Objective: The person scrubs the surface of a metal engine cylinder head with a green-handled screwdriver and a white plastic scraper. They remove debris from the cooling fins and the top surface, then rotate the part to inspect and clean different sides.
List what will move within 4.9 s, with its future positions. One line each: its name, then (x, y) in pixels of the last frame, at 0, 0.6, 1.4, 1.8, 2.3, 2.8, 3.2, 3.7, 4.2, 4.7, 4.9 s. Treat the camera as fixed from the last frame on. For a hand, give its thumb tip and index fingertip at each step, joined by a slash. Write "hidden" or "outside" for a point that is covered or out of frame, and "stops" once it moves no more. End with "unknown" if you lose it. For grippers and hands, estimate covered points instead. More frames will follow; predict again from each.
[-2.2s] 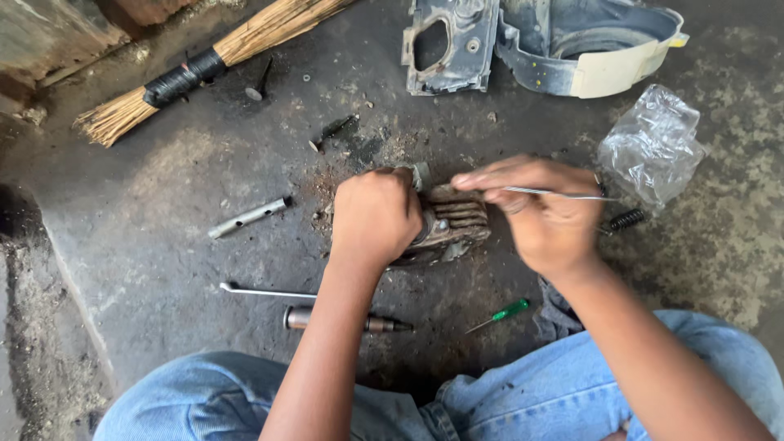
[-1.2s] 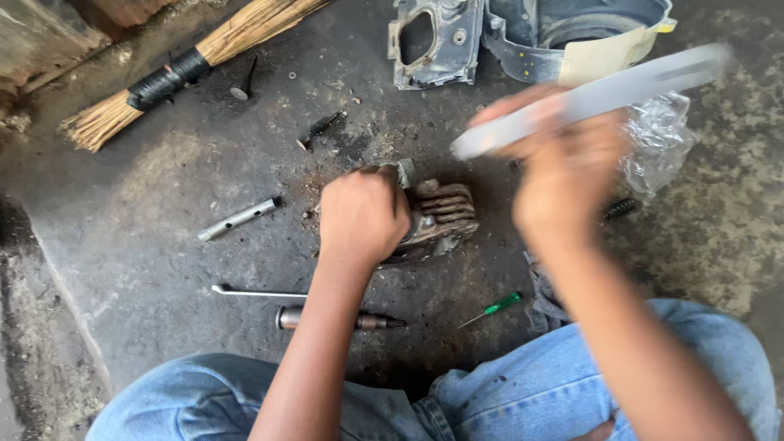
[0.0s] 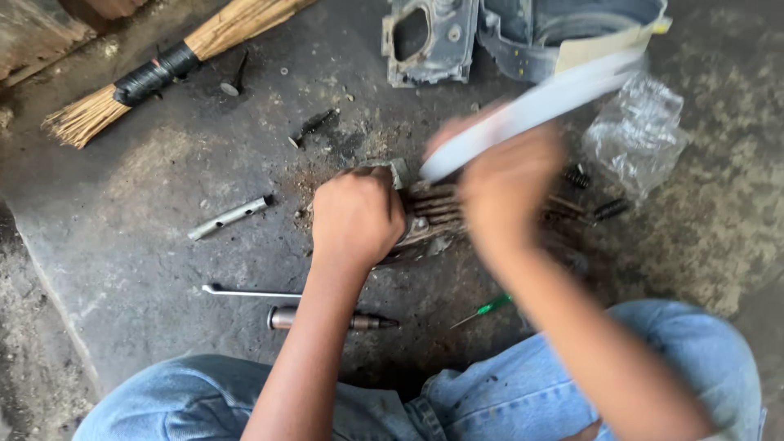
flat silvery scraper blade: (534, 113) (484, 123) (553, 72) (518, 105) (500, 127) (521, 124) (553, 121) (529, 84) (508, 72) (474, 112) (463, 101)
left hand: (389, 190)/(382, 193) (391, 197)/(384, 197) (389, 201)/(381, 205) (383, 197)/(379, 200) (385, 197)/(378, 200) (387, 199)/(379, 199) (384, 188)/(380, 188) (371, 193)/(371, 188) (375, 191)/(374, 185) stops
right hand: (479, 125)/(465, 127) (466, 129)/(451, 138) (496, 108)/(471, 113) (500, 114)/(490, 130) (472, 96)/(472, 148) (483, 96)/(473, 148) (534, 78)/(520, 137) (468, 75)/(464, 117) (456, 65)/(464, 129) (437, 90)/(450, 140) (446, 71)/(426, 105)

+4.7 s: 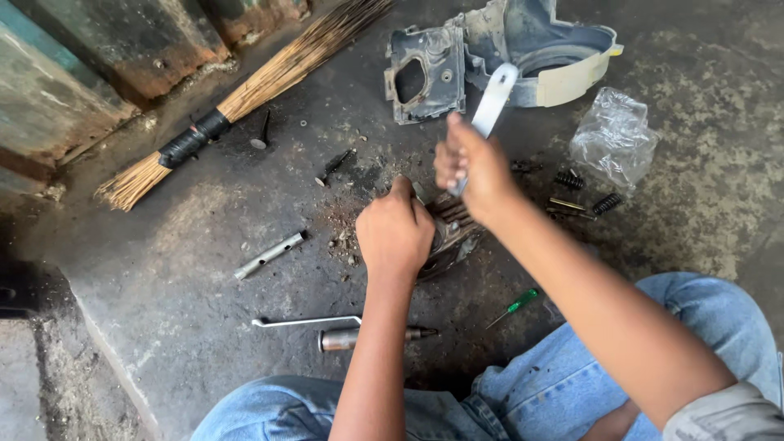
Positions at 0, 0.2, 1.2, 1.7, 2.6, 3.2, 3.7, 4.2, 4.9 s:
flat silvery scraper blade: (483, 125) (475, 117) (522, 112) (494, 119) (520, 107) (513, 112) (476, 132) (509, 131) (555, 156)
left hand: (410, 200)/(408, 197) (409, 200)/(404, 195) (407, 200)/(400, 191) (408, 200)/(399, 192) (403, 202)/(394, 192) (403, 204)/(395, 193) (408, 202)/(400, 189) (405, 204)/(401, 194) (422, 206)/(427, 199)
right hand: (453, 111)/(466, 149) (462, 94)/(448, 122) (522, 72)/(513, 105) (505, 81)/(498, 93) (550, 64)/(517, 108) (527, 85)/(507, 116) (489, 90)/(476, 131) (525, 83)/(512, 124) (573, 122)/(558, 164)

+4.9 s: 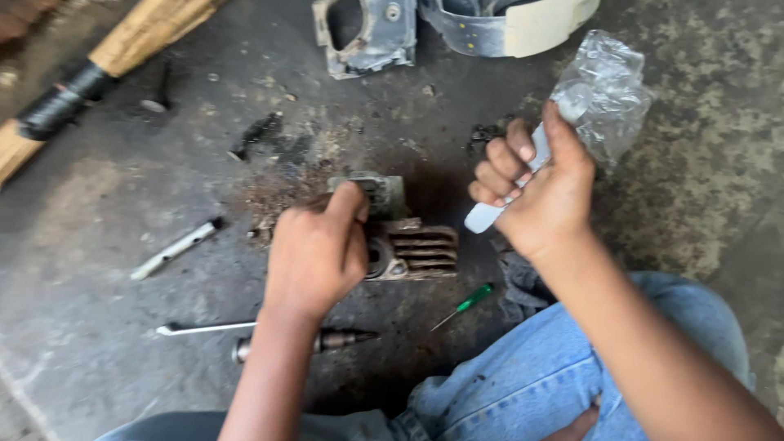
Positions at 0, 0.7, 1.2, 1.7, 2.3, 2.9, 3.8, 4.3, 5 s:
finned metal engine cylinder head: (377, 239) (381, 233) (377, 240) (385, 235) (378, 230) (373, 225) (373, 224) (361, 218) (369, 210)
flat silvery scraper blade: (529, 162) (543, 181) (522, 133) (524, 236) stops
left hand: (349, 221)/(356, 212) (355, 214)/(362, 203) (345, 212)/(358, 191) (295, 189)/(305, 157) (287, 195)/(286, 210) (263, 211)/(339, 220) (320, 206)/(334, 210) (259, 184)/(286, 154) (318, 189)/(289, 157)
right hand: (561, 104)/(536, 162) (515, 184)/(510, 225) (492, 128)/(498, 154) (460, 191)/(469, 178) (460, 185)/(437, 200) (454, 194)/(426, 201) (425, 188)/(411, 193) (419, 194)/(438, 117) (396, 201)/(420, 133)

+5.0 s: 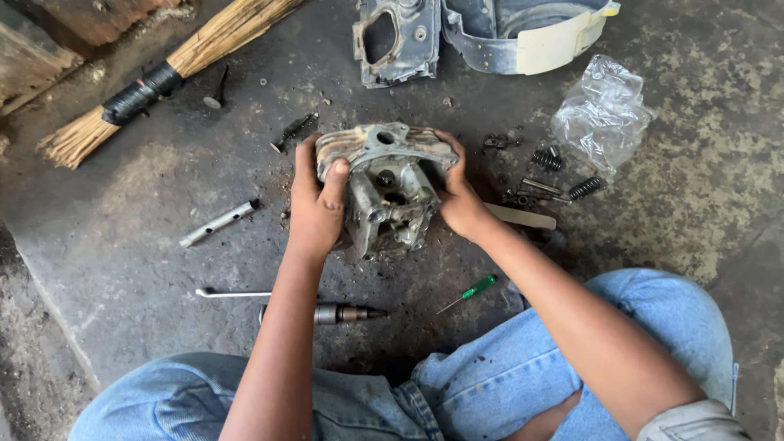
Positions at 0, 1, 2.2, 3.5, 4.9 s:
finned metal engine cylinder head: (387, 184) (360, 188) (356, 175) (386, 192) (380, 181)
left hand: (345, 160)/(325, 137) (278, 166)/(324, 162) (242, 145)/(279, 134) (328, 166)/(342, 190) (307, 152)/(350, 193)
right hand: (414, 188)/(439, 127) (407, 186)/(400, 127) (407, 178)/(426, 131) (432, 154)/(440, 138) (449, 142)/(424, 150)

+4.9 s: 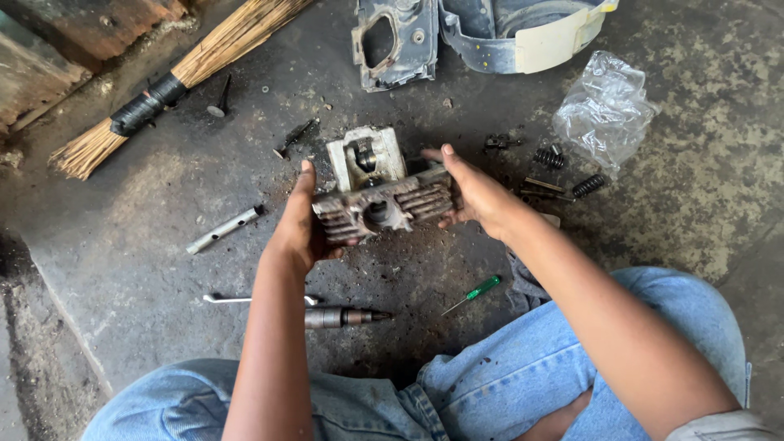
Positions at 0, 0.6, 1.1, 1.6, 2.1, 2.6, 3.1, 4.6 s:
finned metal engine cylinder head: (380, 190) (379, 171) (387, 173) (383, 178) (380, 177) (380, 175) stops
flat silvery scraper blade: (546, 220) (546, 220) (546, 220) (546, 220) (484, 209) (489, 117) (397, 156) (326, 176)
left hand: (306, 164)/(351, 202) (308, 162)/(352, 202) (314, 161)/(360, 206) (316, 169)/(319, 151) (319, 171)/(319, 155) (317, 167)/(318, 153) (315, 169)/(319, 157) (355, 187)/(302, 151)
right hand: (447, 147)/(424, 157) (447, 139)/(429, 171) (451, 138)/(430, 154) (460, 156)/(457, 147) (504, 218)/(500, 203) (529, 131)/(531, 115) (494, 163)/(471, 164) (425, 181)/(419, 170)

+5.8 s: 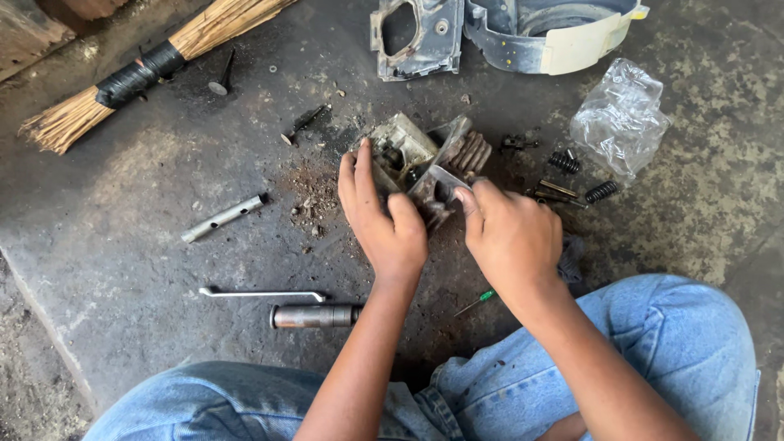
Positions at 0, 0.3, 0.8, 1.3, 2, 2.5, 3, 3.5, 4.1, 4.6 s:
finned metal engine cylinder head: (423, 169) (428, 175) (421, 171) (421, 171) (422, 170) (422, 170) (417, 170) (381, 161) (432, 174) (430, 173)
flat silvery scraper blade: (456, 185) (441, 206) (468, 177) (464, 173) (467, 169) (459, 182) (461, 185) (456, 195) stops
left hand: (392, 197)/(363, 144) (386, 198)/(367, 146) (388, 198)/(360, 147) (391, 201)/(359, 148) (387, 199)/(357, 146) (391, 203)/(362, 147) (378, 194)/(351, 145) (337, 194)/(314, 161) (394, 208)/(367, 150) (400, 210)/(366, 151)
right hand: (459, 189)/(478, 204) (447, 216)/(468, 228) (474, 190)/(492, 202) (466, 182)/(486, 203) (472, 174)/(494, 197) (462, 192)/(472, 219) (473, 196)/(489, 209) (452, 210)/(461, 180) (454, 210)/(463, 197) (459, 208)/(464, 201)

